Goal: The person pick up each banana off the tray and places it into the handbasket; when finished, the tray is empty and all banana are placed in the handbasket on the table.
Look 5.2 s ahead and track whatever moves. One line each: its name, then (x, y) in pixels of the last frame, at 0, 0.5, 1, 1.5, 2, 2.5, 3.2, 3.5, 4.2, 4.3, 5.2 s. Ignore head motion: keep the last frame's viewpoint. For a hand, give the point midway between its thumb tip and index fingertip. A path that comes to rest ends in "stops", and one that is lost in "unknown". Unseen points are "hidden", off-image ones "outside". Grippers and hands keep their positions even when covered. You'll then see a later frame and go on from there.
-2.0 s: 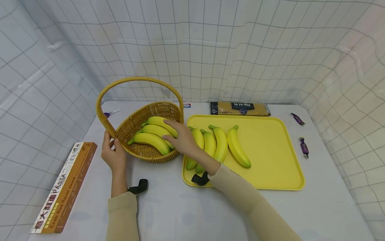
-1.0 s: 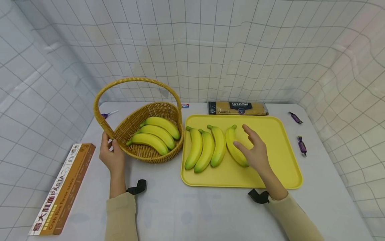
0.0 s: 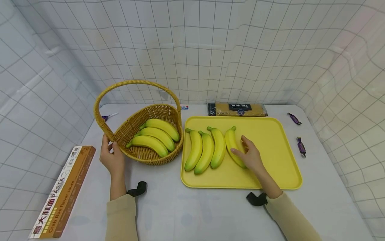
yellow banana: (232, 147) (232, 147) (232, 146) (233, 146) (234, 143) (227, 137) (191, 138) (163, 138) (139, 142) (138, 143) (138, 150)
right hand: (231, 142) (229, 144) (227, 146) (227, 146) (229, 144) (223, 141) (190, 142) (164, 142) (138, 145) (137, 147) (135, 151)

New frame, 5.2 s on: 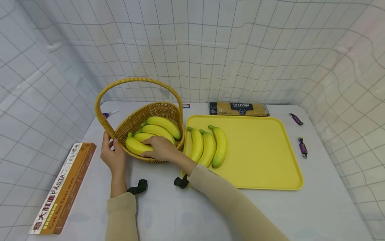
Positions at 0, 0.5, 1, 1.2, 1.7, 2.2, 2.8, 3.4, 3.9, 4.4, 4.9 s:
right hand: (136, 149) (137, 148) (137, 148) (137, 148) (138, 145) (148, 140) (203, 133) (221, 131) (217, 136) (216, 138) (215, 139)

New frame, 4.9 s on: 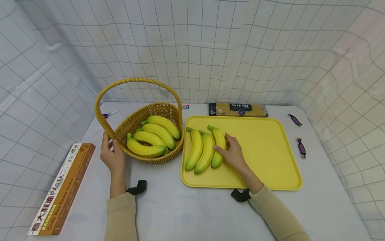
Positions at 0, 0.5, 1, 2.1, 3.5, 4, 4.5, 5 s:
yellow banana: (220, 144) (220, 144) (223, 145) (182, 133) (152, 131) (149, 136) stops
right hand: (214, 139) (215, 140) (218, 140) (175, 128) (146, 129) (144, 133) (145, 131) (159, 130)

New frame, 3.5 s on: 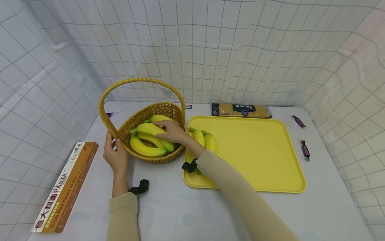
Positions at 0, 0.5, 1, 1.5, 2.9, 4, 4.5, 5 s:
right hand: (149, 129) (147, 133) (148, 131) (162, 130) (207, 139) (204, 145) (206, 144) (209, 143)

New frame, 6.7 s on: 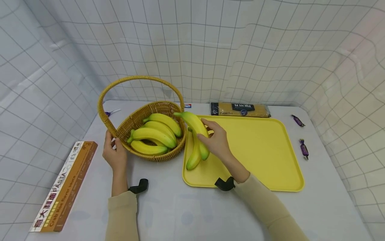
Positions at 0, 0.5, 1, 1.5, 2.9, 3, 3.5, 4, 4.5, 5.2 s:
yellow banana: (199, 131) (176, 124) (158, 114) (154, 116) (156, 124) stops
right hand: (193, 126) (172, 122) (156, 114) (152, 115) (152, 121) (153, 120) (158, 122) (183, 125) (194, 133) (193, 141)

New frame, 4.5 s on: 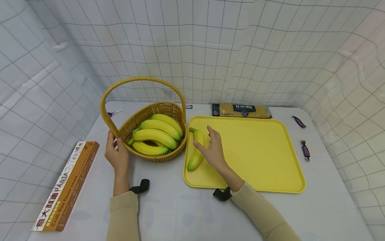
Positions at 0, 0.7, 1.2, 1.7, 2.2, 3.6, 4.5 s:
yellow banana: (198, 150) (198, 150) (199, 147) (201, 146) (203, 146) (169, 120) (158, 110)
right hand: (195, 134) (194, 142) (193, 143) (195, 143) (199, 142) (170, 121) (157, 109)

